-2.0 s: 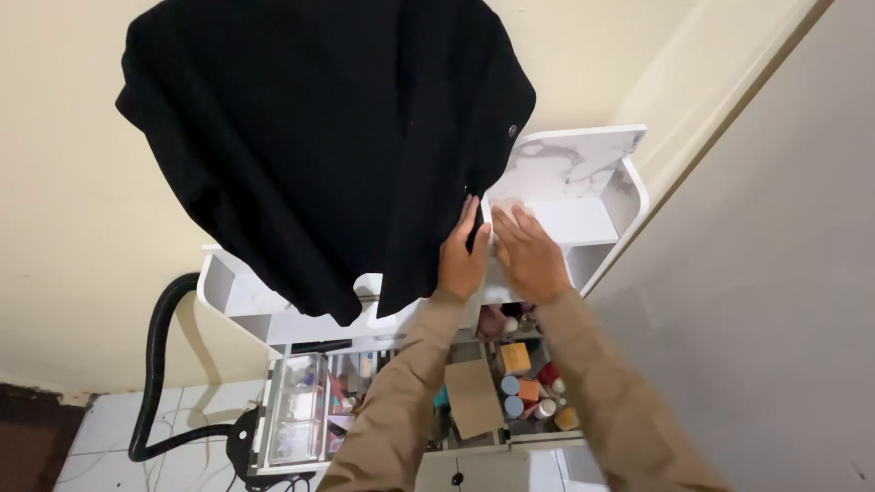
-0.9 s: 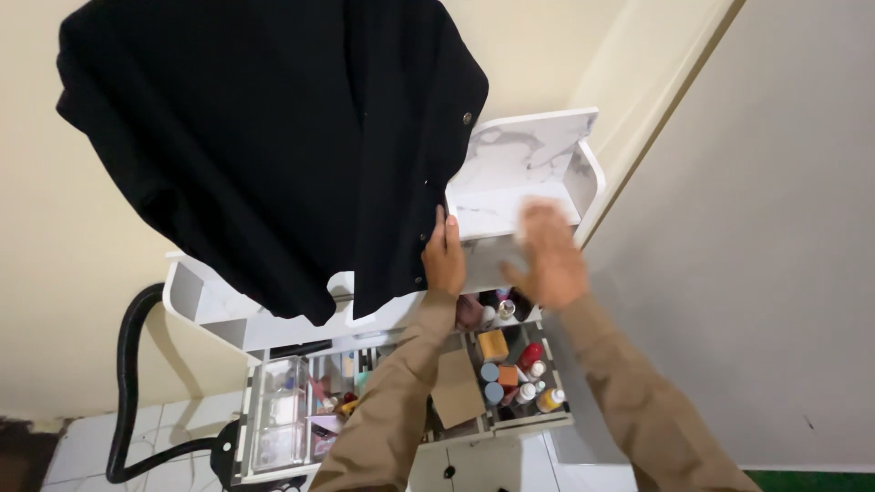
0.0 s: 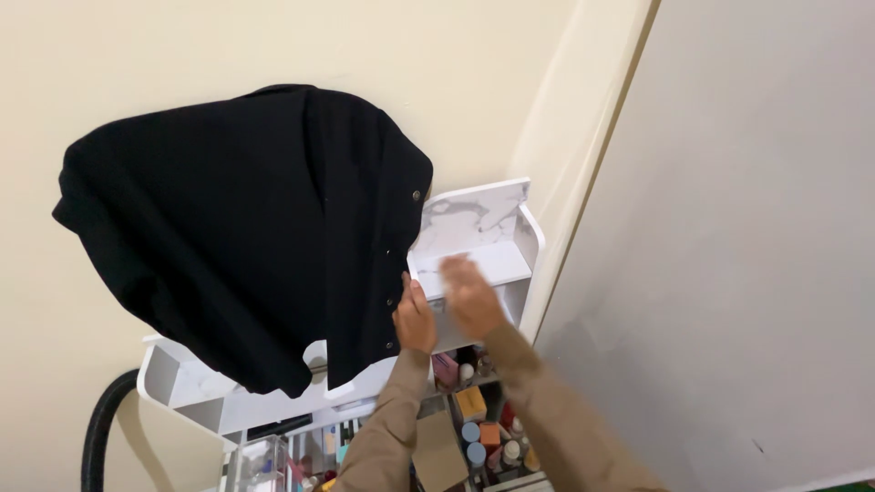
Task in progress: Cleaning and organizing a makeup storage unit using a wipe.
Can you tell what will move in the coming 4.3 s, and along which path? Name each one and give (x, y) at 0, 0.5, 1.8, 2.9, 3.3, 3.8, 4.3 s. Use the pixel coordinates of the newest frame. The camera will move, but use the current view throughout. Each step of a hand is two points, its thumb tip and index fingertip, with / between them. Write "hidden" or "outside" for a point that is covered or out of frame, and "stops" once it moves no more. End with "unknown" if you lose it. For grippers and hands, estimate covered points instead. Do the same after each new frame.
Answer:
soiled white wipe: (454, 262) (469, 255) (504, 256) (503, 257) (504, 257) (499, 258) (497, 257)
right hand: (452, 286)/(446, 280) (463, 279)/(466, 252) (501, 278)/(498, 248) (493, 283)/(490, 254) (500, 282)/(495, 253) (491, 283)/(487, 257) (486, 281)/(485, 255)

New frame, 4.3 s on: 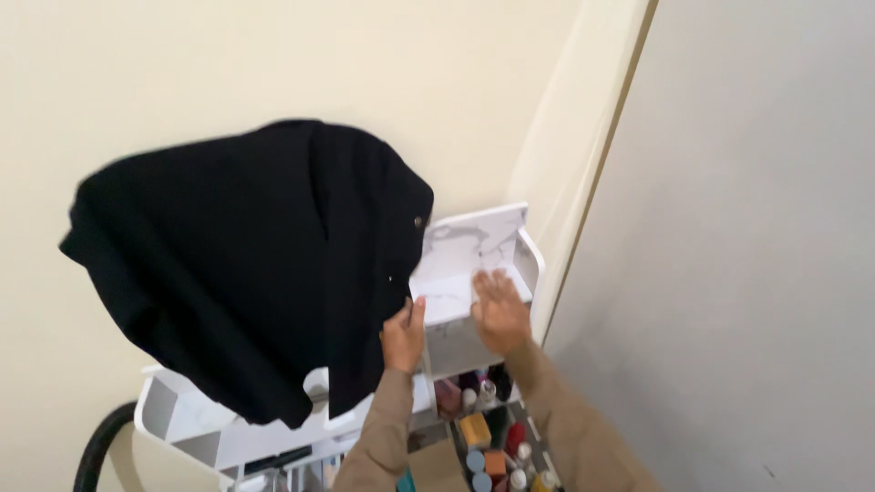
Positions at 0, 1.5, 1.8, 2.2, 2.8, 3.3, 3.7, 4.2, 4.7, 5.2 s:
soiled white wipe: (488, 280) (433, 252) (425, 289) (507, 254) (520, 267) (471, 300) (497, 345) (441, 371) (439, 357) (436, 341)
left hand: (422, 301)/(417, 303) (420, 308)/(418, 305) (418, 319)/(424, 317) (423, 302)/(410, 295) (421, 302)/(410, 293) (423, 302)/(414, 295) (422, 305)/(413, 296) (420, 307)/(411, 297) (426, 307)/(417, 299) (424, 339)/(421, 336)
right hand: (479, 304)/(477, 279) (433, 283)/(441, 249) (433, 310)/(424, 293) (516, 283)/(505, 256) (510, 306)/(512, 271) (469, 332)/(456, 309) (506, 345)/(496, 341) (441, 359)/(434, 366) (446, 331)/(422, 332) (434, 356)/(427, 342)

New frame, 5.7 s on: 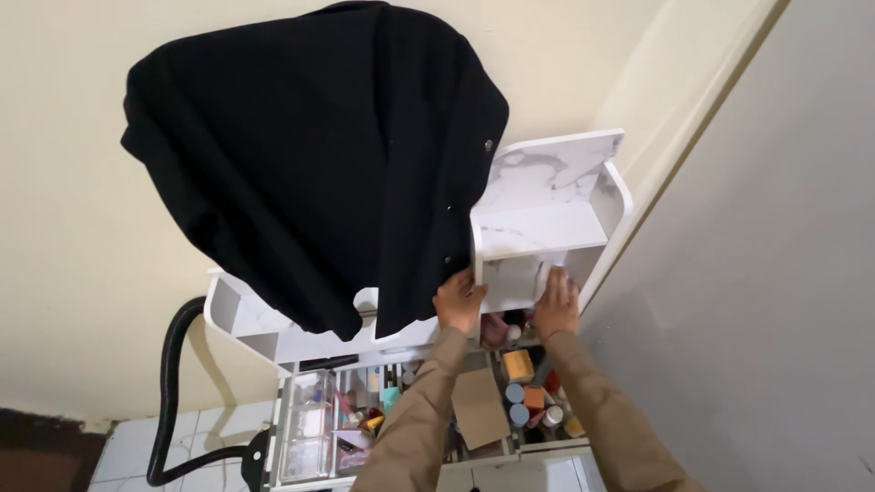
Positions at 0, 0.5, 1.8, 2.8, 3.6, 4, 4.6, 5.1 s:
soiled white wipe: (550, 277) (533, 275) (564, 271) (503, 267) (504, 269) (505, 270) (507, 271) (531, 260)
left hand: (484, 285)/(473, 268) (481, 284)/(471, 270) (482, 284)/(470, 267) (489, 284)/(474, 269) (478, 303)/(478, 277) (481, 306)/(482, 271) stops
right hand: (541, 303)/(551, 279) (508, 322)/(527, 272) (572, 287)/(569, 256) (514, 256)/(501, 250) (478, 312)/(484, 273) (541, 242)/(551, 228) (498, 285)/(512, 264) (490, 280)/(488, 249)

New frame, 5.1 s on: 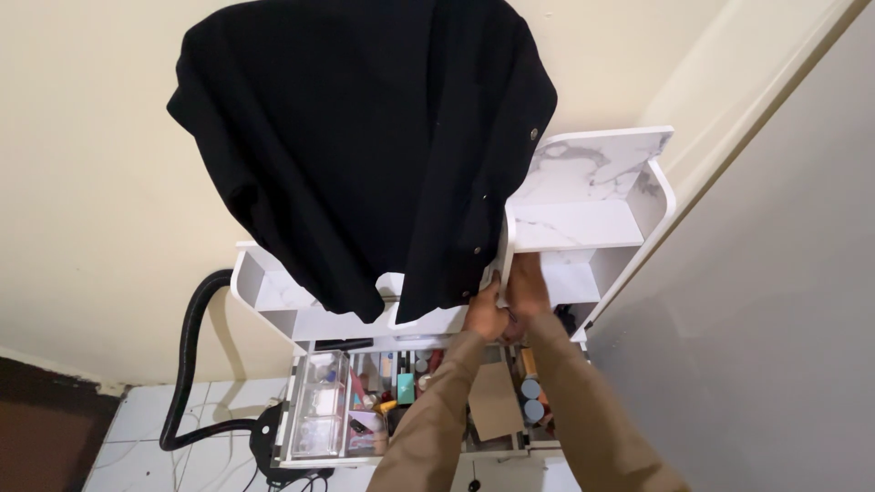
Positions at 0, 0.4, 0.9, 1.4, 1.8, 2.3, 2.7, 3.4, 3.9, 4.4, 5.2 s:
soiled white wipe: (549, 264) (568, 258) (565, 299) (658, 223) (622, 279) (596, 308) hidden hidden (580, 217) (592, 215) (524, 224)
left hand: (502, 305)/(497, 269) (500, 303)/(492, 271) (496, 283)/(492, 268) (510, 246)/(493, 234) (506, 242)/(490, 231) (502, 239)/(484, 228) (508, 240)/(490, 229) (506, 243)/(488, 232) (514, 247)/(497, 235) (525, 249)/(506, 236) (469, 249)/(465, 234)
right hand: (507, 282)/(508, 250) (536, 251)/(544, 249) (577, 298)/(576, 293) (655, 245)/(657, 211) (641, 261)/(623, 257) (607, 291)/(595, 294) (644, 237)/(619, 235) (665, 224)/(641, 217) (568, 227)/(601, 207) (592, 231)/(614, 215) (505, 265)/(511, 230)

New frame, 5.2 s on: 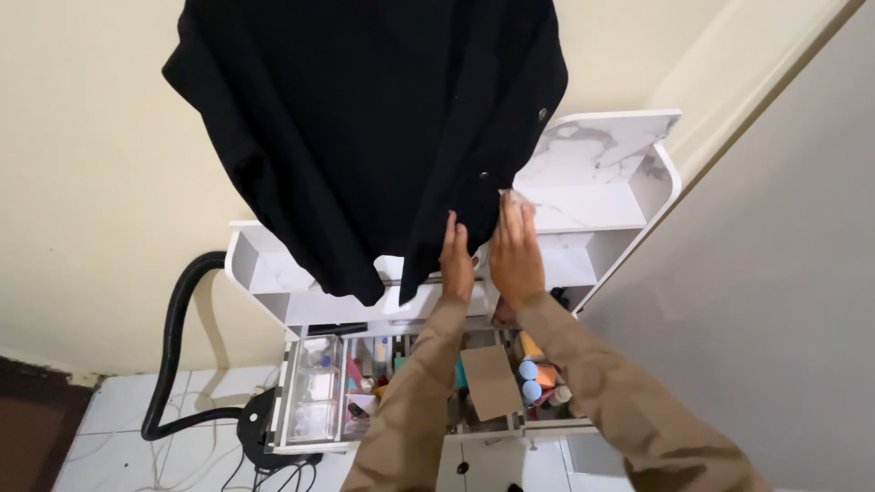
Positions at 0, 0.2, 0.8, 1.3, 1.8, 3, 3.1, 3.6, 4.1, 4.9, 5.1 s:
soiled white wipe: (514, 201) (500, 226) (493, 225) (487, 238) (470, 267) (471, 258) (477, 253) (508, 225) (489, 254) (449, 344) (468, 339)
left hand: (458, 226)/(454, 212) (480, 242)/(483, 235) (499, 243)/(499, 227) (487, 249)/(489, 230) (480, 265)/(486, 263) (477, 269)/(481, 257) (484, 262)/(481, 249) (505, 247)/(499, 212) (494, 260)/(483, 250) (417, 331)/(429, 323) (405, 326)/(406, 310)
right hand: (494, 241)/(501, 206) (483, 267)/(493, 227) (491, 290)/(491, 274) (588, 256)/(583, 240) (606, 261)/(601, 250) (582, 238)/(557, 236) (568, 249)/(542, 249) (547, 236)/(528, 226) (506, 268)/(504, 263) (463, 342)/(459, 337) (476, 328)/(478, 325)

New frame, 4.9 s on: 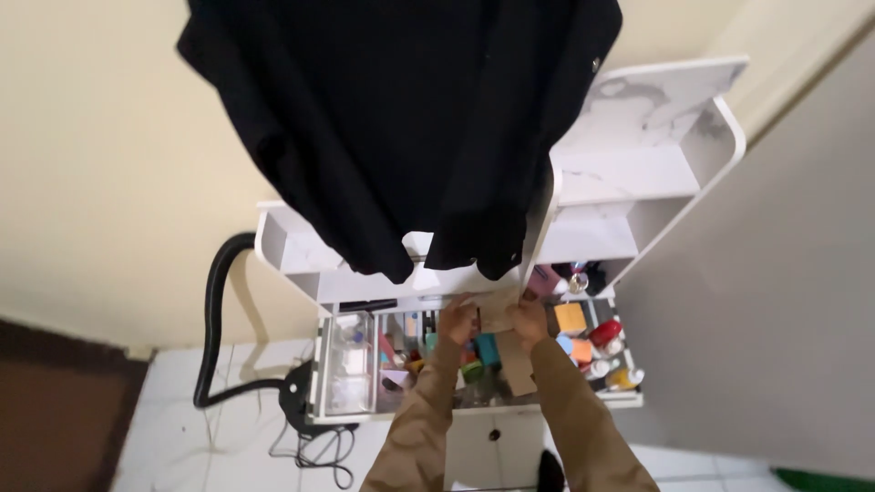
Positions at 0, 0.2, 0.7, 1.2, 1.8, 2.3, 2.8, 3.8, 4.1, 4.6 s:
soiled white wipe: (494, 307) (512, 303) (526, 289) (496, 286) (503, 283) hidden hidden (423, 292) (385, 300) hidden
left hand: (462, 294)/(474, 287) (451, 289)/(452, 274) (433, 283)/(446, 281) (428, 285)/(440, 283) (403, 302)/(403, 292) (392, 303)/(396, 296) (390, 296)/(396, 292) (441, 307)/(438, 300) (427, 308)/(408, 291) (461, 314)/(441, 293)
right hand: (508, 306)/(503, 302) (520, 293)/(522, 290) (525, 301)/(532, 299) (479, 293)/(514, 267) (486, 295)/(509, 269) (443, 305)/(463, 277) (428, 310)/(435, 285) (458, 289)/(466, 290) (476, 287)/(489, 278) (485, 298)/(493, 283)

